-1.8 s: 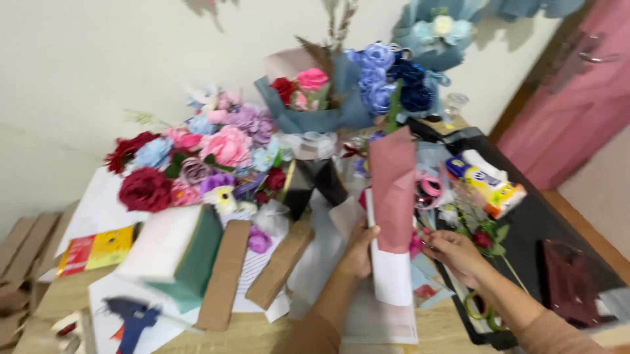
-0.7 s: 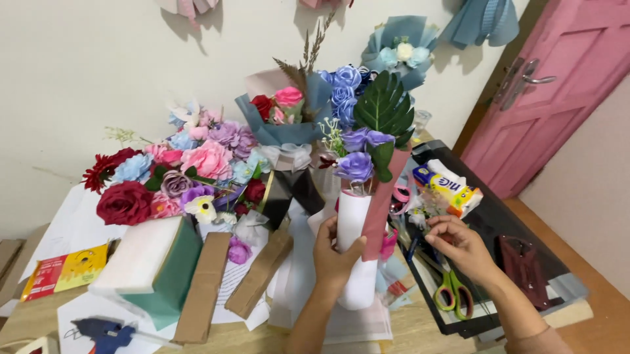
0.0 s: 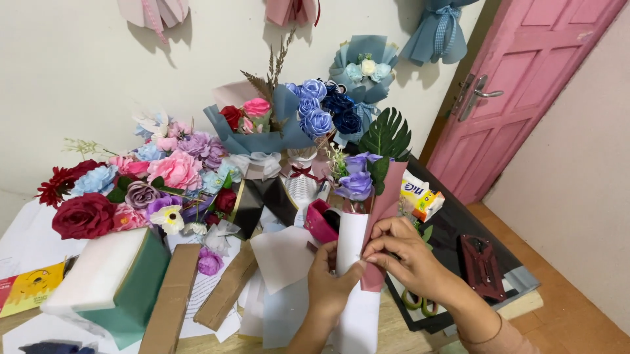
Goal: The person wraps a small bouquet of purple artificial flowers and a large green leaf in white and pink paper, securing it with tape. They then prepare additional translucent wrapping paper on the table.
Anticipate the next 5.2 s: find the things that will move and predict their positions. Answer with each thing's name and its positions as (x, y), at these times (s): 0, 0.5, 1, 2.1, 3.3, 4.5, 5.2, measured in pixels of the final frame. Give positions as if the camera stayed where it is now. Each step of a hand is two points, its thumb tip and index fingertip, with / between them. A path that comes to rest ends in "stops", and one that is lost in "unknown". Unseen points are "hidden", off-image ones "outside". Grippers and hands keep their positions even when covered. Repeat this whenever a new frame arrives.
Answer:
purple flower bouquet with green leaf and pink and white wrap: (364, 216) (366, 220) (368, 226) (352, 221) (335, 214) (341, 217) (340, 217)
left hand: (361, 263)/(345, 244) (366, 267)/(350, 251) (370, 273)/(353, 257) (358, 279)/(332, 256) (325, 244)/(320, 232) (330, 236)/(328, 237) (330, 236)/(331, 233)
right hand: (370, 256)/(364, 257) (369, 257)/(364, 257) (371, 265)/(368, 247) (365, 267)/(380, 248) (356, 230)/(359, 233) (365, 233)/(378, 238) (370, 242)/(370, 243)

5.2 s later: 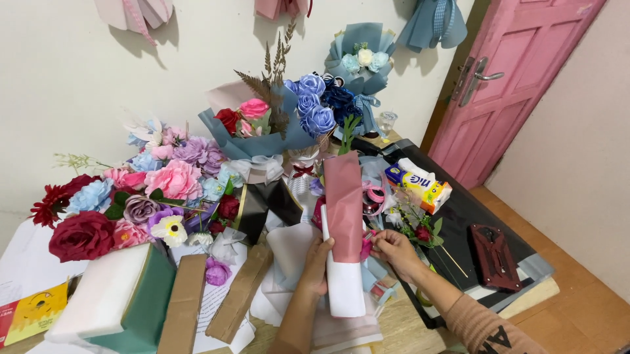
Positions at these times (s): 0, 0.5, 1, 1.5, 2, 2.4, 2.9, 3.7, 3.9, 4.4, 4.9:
purple flower bouquet with green leaf and pink and white wrap: (343, 218) (343, 218) (305, 251) (294, 274) (291, 268) (290, 302) (299, 313) (312, 310) (307, 308) (305, 321) (300, 327)
left hand: (334, 239)/(334, 236) (334, 241)/(332, 239) (312, 309)/(277, 287) (299, 328)/(267, 307) (316, 324)/(281, 312) (344, 341)/(297, 330) outside/(318, 333) (322, 330)/(315, 294) (330, 321)/(313, 293) (328, 316)/(308, 320) (321, 315)/(292, 312)
right hand: (374, 241)/(374, 242) (380, 243)/(380, 244) (424, 270)/(420, 275) (402, 300)/(398, 303) (350, 336)/(354, 340) (341, 315)/(345, 321) (340, 295)/(343, 300) (349, 284)/(346, 281) (372, 281)/(372, 276) (345, 322)/(344, 322) (340, 310)/(334, 310)

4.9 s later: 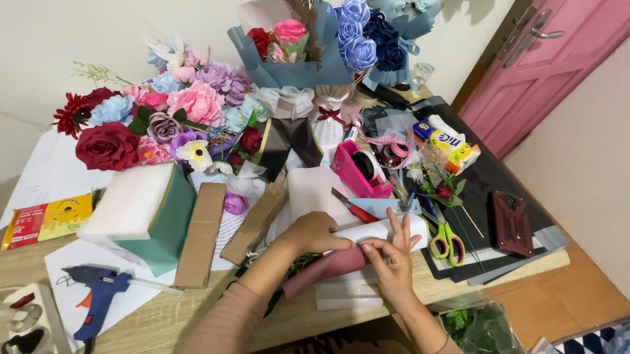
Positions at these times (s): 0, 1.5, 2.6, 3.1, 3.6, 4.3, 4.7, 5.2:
purple flower bouquet with green leaf and pink and white wrap: (327, 256) (330, 252) (340, 176) (412, 160) (542, 159) (627, 270) (623, 277) (619, 262)
left hand: (350, 246)/(322, 240) (351, 252)/(330, 247) (400, 297)/(376, 285) (426, 240)/(394, 192) (548, 243)/(505, 193) (611, 301)/(592, 276) (592, 301)/(575, 276) (604, 302)/(575, 267)
right hand: (366, 246)/(361, 245) (356, 239)/(364, 223) (375, 243)/(398, 204) (389, 249)/(418, 211) (497, 243)/(538, 218) (596, 311)/(609, 312) (601, 314)/(618, 306) (592, 307)/(621, 299)

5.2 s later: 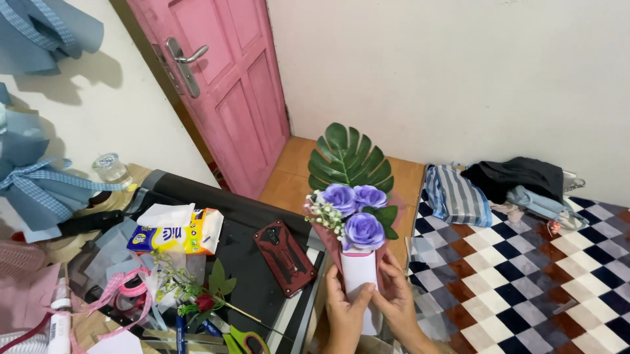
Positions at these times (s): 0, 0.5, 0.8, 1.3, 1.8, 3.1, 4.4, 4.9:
purple flower bouquet with green leaf and pink and white wrap: (356, 234) (331, 250) (208, 328) outside outside outside outside outside
left hand: (370, 285)/(341, 262) (360, 336)/(313, 305) outside outside outside outside outside outside
right hand: (371, 289)/(379, 263) (357, 321)/(363, 288) outside outside outside outside outside outside

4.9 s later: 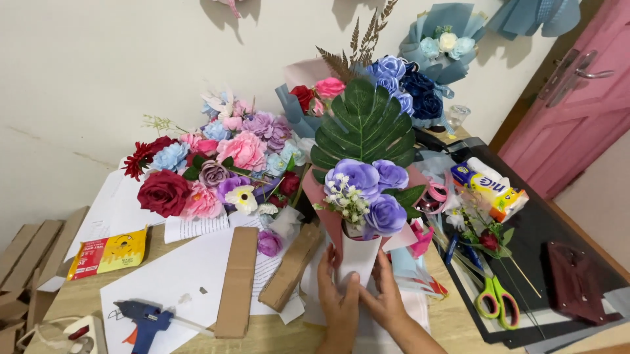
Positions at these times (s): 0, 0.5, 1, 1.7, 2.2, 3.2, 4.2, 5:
purple flower bouquet with green leaf and pink and white wrap: (362, 202) (359, 206) (368, 204) (359, 202) (363, 201) (351, 169) (330, 171) (346, 157)
left hand: (352, 274)/(327, 250) (357, 283)/(331, 257) (376, 283)/(334, 253) (372, 281)/(336, 250) (368, 277)/(340, 249) (356, 241)/(332, 218) (354, 236)/(319, 211) (355, 230)/(322, 195)
right hand: (357, 284)/(378, 249) (358, 289)/(375, 256) (364, 289)/(385, 250) (371, 289)/(389, 250) (366, 285)/(381, 249) (351, 250)/(370, 219) (425, 285)/(423, 257) (437, 291)/(433, 267)

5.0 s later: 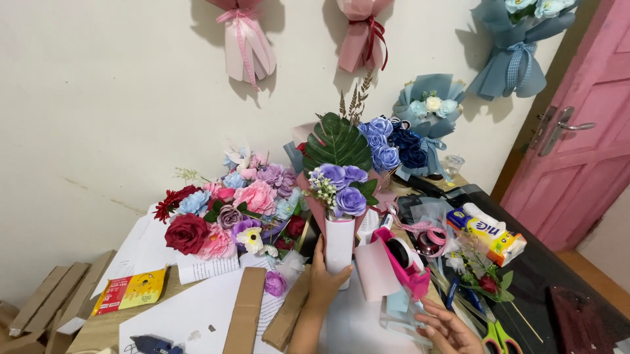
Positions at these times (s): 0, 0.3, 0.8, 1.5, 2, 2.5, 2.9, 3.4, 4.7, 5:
pale pink translucent paper sheet: (376, 269) (376, 269) (376, 269) (383, 263) (361, 349) (349, 351) (362, 324) (359, 328) stops
pink tape dispenser: (404, 263) (404, 263) (404, 263) (404, 263) (404, 263) (404, 263) (404, 263) (404, 263) (415, 254) (412, 255)
light blue translucent paper piece: (400, 306) (400, 306) (400, 306) (400, 306) (400, 306) (402, 293) (405, 292) (412, 293) (415, 303) (415, 303)
left hand: (349, 267)/(320, 236) (352, 266)/(315, 234) (330, 270)/(306, 251) (322, 347)/(323, 334) (338, 347)/(324, 325) outside/(324, 332) (339, 339)/(332, 310) (340, 338)/(329, 315) (340, 342)/(336, 319) (340, 342)/(338, 320)
right hand: (427, 328)/(424, 305) (437, 310)/(434, 292) (410, 290)/(410, 271) (397, 266)/(392, 243) outside (402, 309)/(396, 292) (417, 301)/(411, 292) (448, 290)/(444, 286) (442, 264)/(459, 293) (429, 266)/(451, 294)

